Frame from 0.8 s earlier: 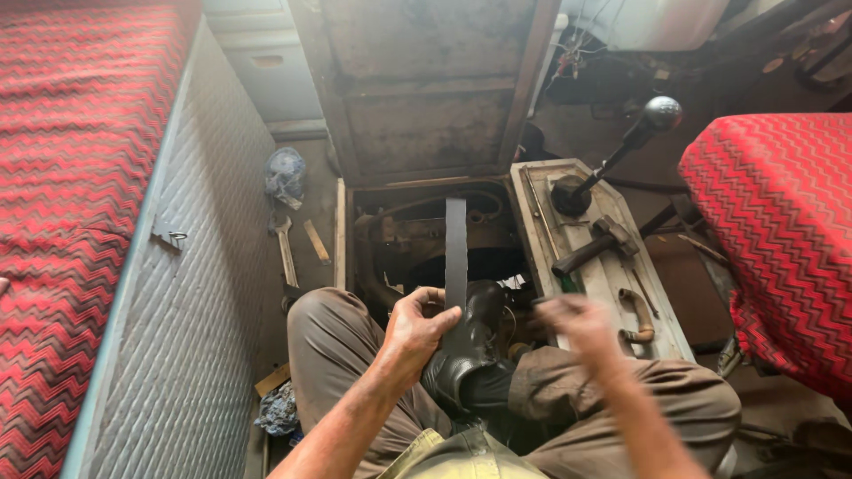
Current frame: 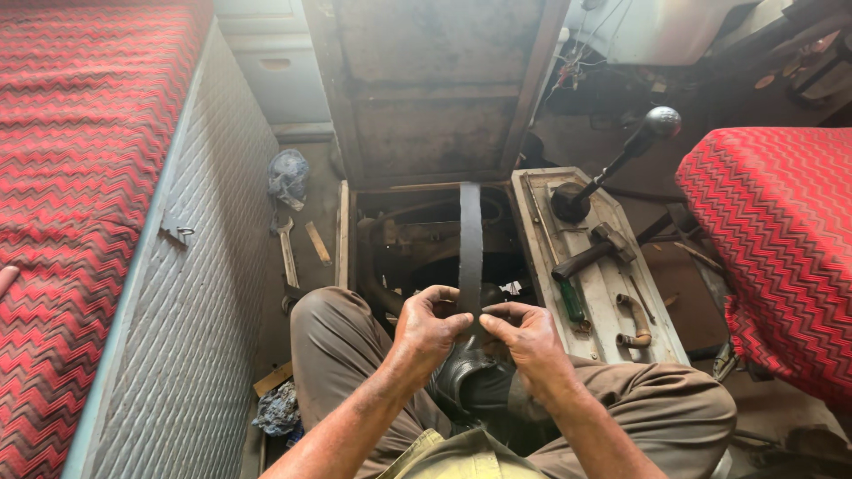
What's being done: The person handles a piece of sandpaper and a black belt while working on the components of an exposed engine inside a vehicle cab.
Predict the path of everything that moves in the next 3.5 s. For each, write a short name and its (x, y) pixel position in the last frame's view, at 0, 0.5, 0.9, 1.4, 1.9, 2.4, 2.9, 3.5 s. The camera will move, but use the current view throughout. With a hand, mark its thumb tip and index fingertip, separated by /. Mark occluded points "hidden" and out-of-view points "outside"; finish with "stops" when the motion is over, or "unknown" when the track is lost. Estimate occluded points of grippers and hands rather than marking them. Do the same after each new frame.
dark gray sandpaper strip: (470, 259) (488, 256) (483, 258) (478, 267) (476, 263) (484, 263) (475, 269) (466, 269)
left hand: (473, 316)/(468, 299) (484, 321)/(479, 310) (485, 326)/(481, 317) (488, 334)/(487, 324) (483, 330)/(483, 322) (487, 328)/(482, 317) (487, 334)/(484, 325) (476, 320)/(476, 321)
right hand: (486, 320)/(480, 316) (498, 323)/(486, 319) (493, 326)/(487, 323) (490, 329)/(490, 325) (489, 329)/(488, 326) (493, 334)/(487, 331) (484, 339)/(487, 335) (488, 332)/(479, 325)

